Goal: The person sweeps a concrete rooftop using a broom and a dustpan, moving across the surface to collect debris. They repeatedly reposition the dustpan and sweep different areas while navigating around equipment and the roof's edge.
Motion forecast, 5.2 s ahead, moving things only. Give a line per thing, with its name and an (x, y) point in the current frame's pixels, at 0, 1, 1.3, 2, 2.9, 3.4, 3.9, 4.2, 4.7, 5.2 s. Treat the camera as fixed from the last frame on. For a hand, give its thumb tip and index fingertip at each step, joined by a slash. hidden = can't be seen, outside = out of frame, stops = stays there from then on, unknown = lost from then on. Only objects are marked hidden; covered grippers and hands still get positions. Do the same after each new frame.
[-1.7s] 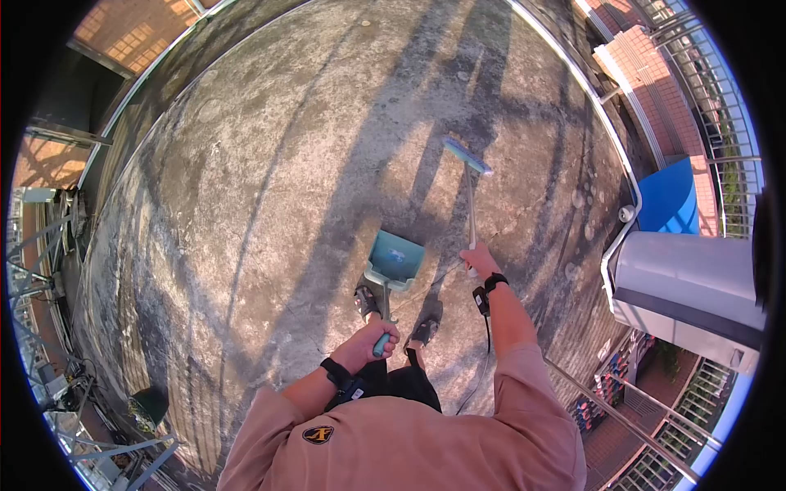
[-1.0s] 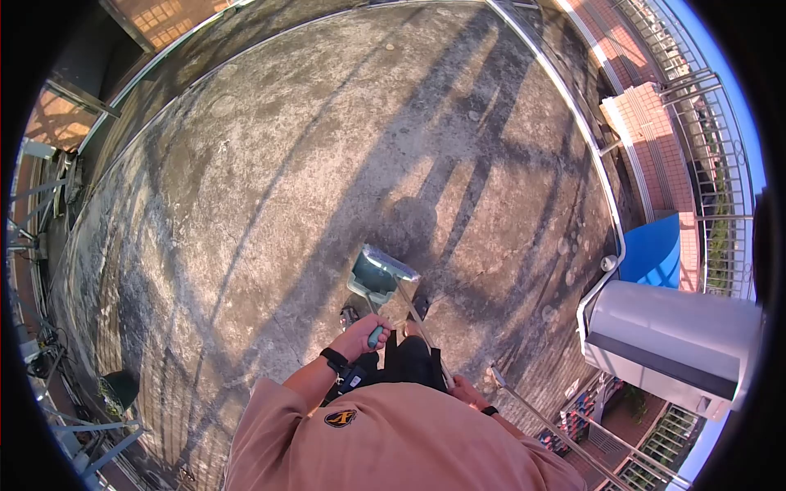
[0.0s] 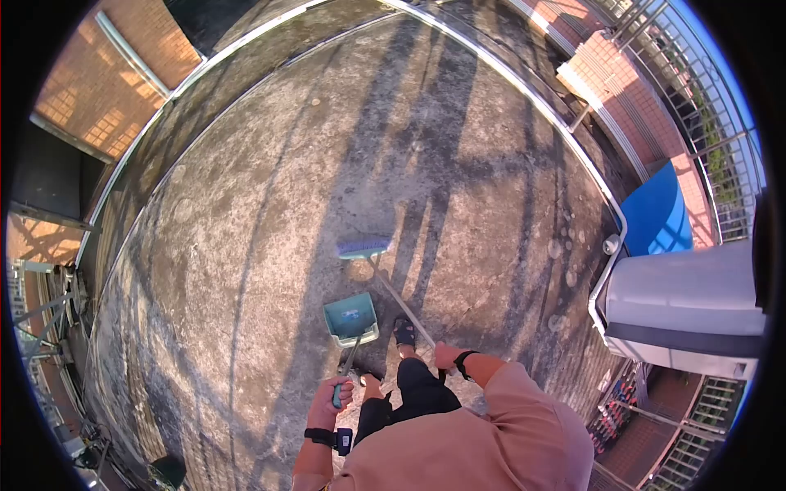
long-handled broom with green head and purple bristles: (365, 249) (327, 313) (274, 231) (282, 278) (231, 251) (300, 347) (266, 220) (339, 176) (291, 278) (256, 373)
green long-handled dustpan: (351, 319) (331, 362) (315, 332) (279, 337) (279, 358) (281, 359) (291, 345) (294, 335) (275, 360) (255, 400)
left hand: (345, 378)/(343, 383) (313, 390)/(309, 395) (308, 389)/(303, 397) (312, 374)/(315, 381) (324, 397)/(323, 403) (324, 393)/(324, 398) (325, 395)/(327, 399) (326, 394)/(328, 399) (311, 389)/(311, 394) (279, 395)/(280, 401)
right hand: (439, 363)/(439, 356) (410, 379)/(414, 381) (351, 295)/(362, 297) (390, 327)/(397, 329) (303, 289)/(309, 291) (412, 345)/(422, 342) (369, 261)/(377, 261) (371, 238)/(380, 241) (368, 366)/(373, 368) (333, 372)/(334, 367)

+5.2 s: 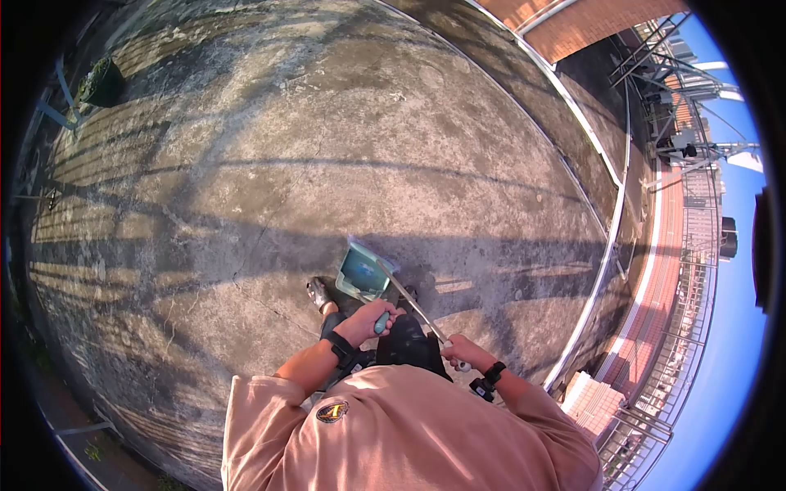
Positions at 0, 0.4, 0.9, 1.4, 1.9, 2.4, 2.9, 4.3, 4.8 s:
long-handled broom with green head and purple bristles: (373, 255) (382, 116) (389, 156) (347, 179) (311, 122) (352, 236) (384, 135) (319, 230) (282, 116)
green long-handled dustpan: (364, 275) (383, 244) (384, 215) (347, 237) (336, 237) (345, 240) (353, 235) (310, 278) (267, 212)
left hand: (396, 310)/(392, 314) (394, 305)/(391, 310) (385, 279)/(384, 285) (381, 276)/(380, 281) (391, 284)/(392, 290) (391, 279)/(391, 284) (389, 292)/(388, 299) (327, 397)/(327, 397) (294, 312)/(294, 325)
right hand: (443, 353)/(446, 351) (442, 202)/(446, 201) (450, 269)/(450, 262) (448, 274)/(450, 268) (387, 198)/(390, 195) (482, 305)/(480, 298) (453, 222)/(459, 218) (423, 290)/(429, 288) (381, 183)/(387, 178)

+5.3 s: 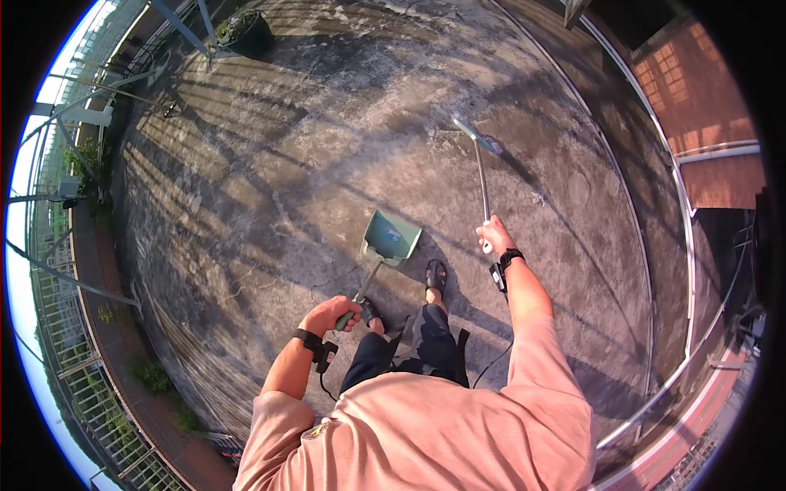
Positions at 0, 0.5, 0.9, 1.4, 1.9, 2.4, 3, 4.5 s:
long-handled broom with green head and purple bristles: (474, 135) (376, 223) (369, 159) (385, 152) (322, 196) (344, 72) (318, 150) (305, 161)
green long-handled dustpan: (391, 238) (346, 236) (315, 228) (306, 215) (294, 217) (309, 167) (292, 152) (285, 169)
left hand: (359, 309)/(355, 316) (341, 274)/(340, 277) (323, 275)/(319, 277) (304, 265)/(302, 267) (302, 258)/(299, 261) (289, 225)/(296, 226) (284, 196)/(278, 200) (290, 206)/(288, 208)
right hand: (478, 231)/(484, 228) (419, 351)/(425, 347) (418, 284)/(427, 280) (390, 271)/(398, 266) (379, 319)/(388, 316) (394, 139)/(401, 138) (400, 226)/(403, 222) (384, 241)/(391, 237)

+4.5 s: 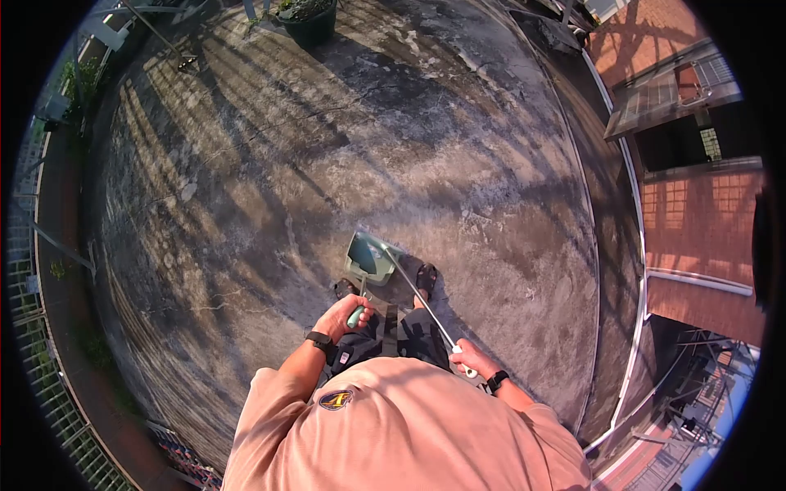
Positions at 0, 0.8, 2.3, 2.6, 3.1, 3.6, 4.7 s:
long-handled broom with green head and purple bristles: (379, 243) (389, 242) (556, 284) (564, 358) (498, 442) (562, 375) (591, 368)
green long-handled dustpan: (370, 259) (390, 258) (555, 275) (563, 308) (564, 379) (571, 372) (587, 367)
left hand: (371, 305)/(368, 306) (378, 304)/(372, 304) (532, 285)/(532, 283) (542, 299)/(544, 296) (560, 358)/(562, 357) (568, 358)/(570, 356) (581, 362)/(584, 359)
right hand: (452, 356)/(456, 352) (439, 359)/(444, 356) (492, 332)/(490, 334) (500, 376)/(497, 378) (478, 409)/(478, 409) (527, 378)/(523, 378) (567, 377)/(562, 378)

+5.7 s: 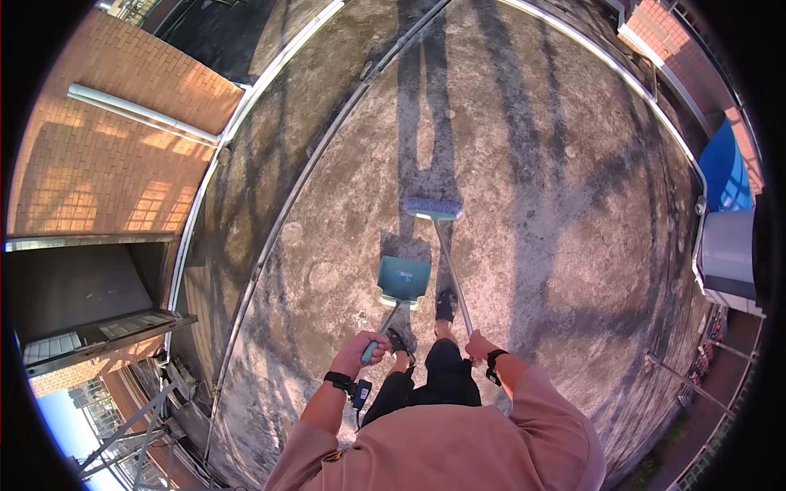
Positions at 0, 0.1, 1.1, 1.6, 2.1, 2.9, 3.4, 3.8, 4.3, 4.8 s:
long-handled broom with green head and purple bristles: (434, 210) (413, 259) (360, 239) (313, 171) (367, 82) (379, 111) (496, 110) (558, 118) (431, 106) (489, 115)
green long-handled dustpan: (403, 281) (401, 283) (324, 275) (311, 224) (348, 140) (335, 147) (386, 126) (424, 102) (406, 88) (402, 85)
left hand: (384, 340)/(378, 343) (381, 339)/(375, 343) (338, 311)/(334, 314) (316, 288)/(311, 291) (330, 198)/(328, 201) (324, 190)/(320, 194) (338, 166)/(340, 172) (364, 129)/(360, 132) (356, 105)/(353, 108) (361, 105)/(355, 101)
right hand: (467, 345)/(473, 339) (475, 384)/(477, 379) (416, 361)/(426, 363) (390, 243)/(398, 243) (413, 167)/(417, 165) (409, 229)/(416, 232) (482, 197)/(485, 204) (519, 162)/(515, 166) (371, 193)/(368, 198) (411, 185)/(409, 193)

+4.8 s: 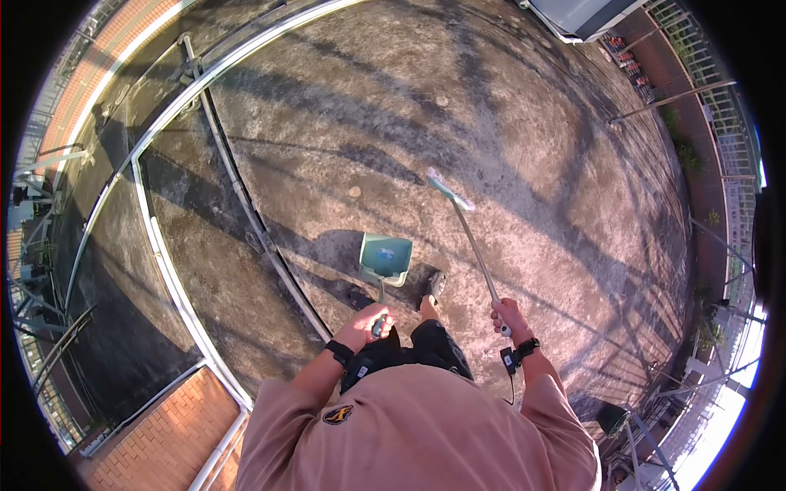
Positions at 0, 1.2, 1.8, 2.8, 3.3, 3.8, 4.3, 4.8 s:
long-handled broom with green head and purple bristles: (451, 191) (521, 225) (429, 226) (528, 279) (416, 210) (526, 195) (532, 215) (433, 145)
green long-handled dustpan: (384, 259) (436, 241) (405, 216) (442, 238) (400, 203) (436, 174) (458, 164) (423, 121)
left hand: (393, 312)/(386, 316) (403, 290)/(397, 289) (394, 265)/(389, 270) (393, 275)/(388, 274) (397, 252)/(393, 255) (385, 210)/(381, 208) (402, 172)/(398, 166) (399, 151)/(394, 153)
right hand: (493, 303)/(496, 307) (510, 331)/(509, 334) (389, 351)/(390, 354) (451, 318)/(450, 320) (361, 335)/(364, 336) (469, 279)/(470, 285) (455, 248)/(452, 251) (352, 224)/(351, 232)

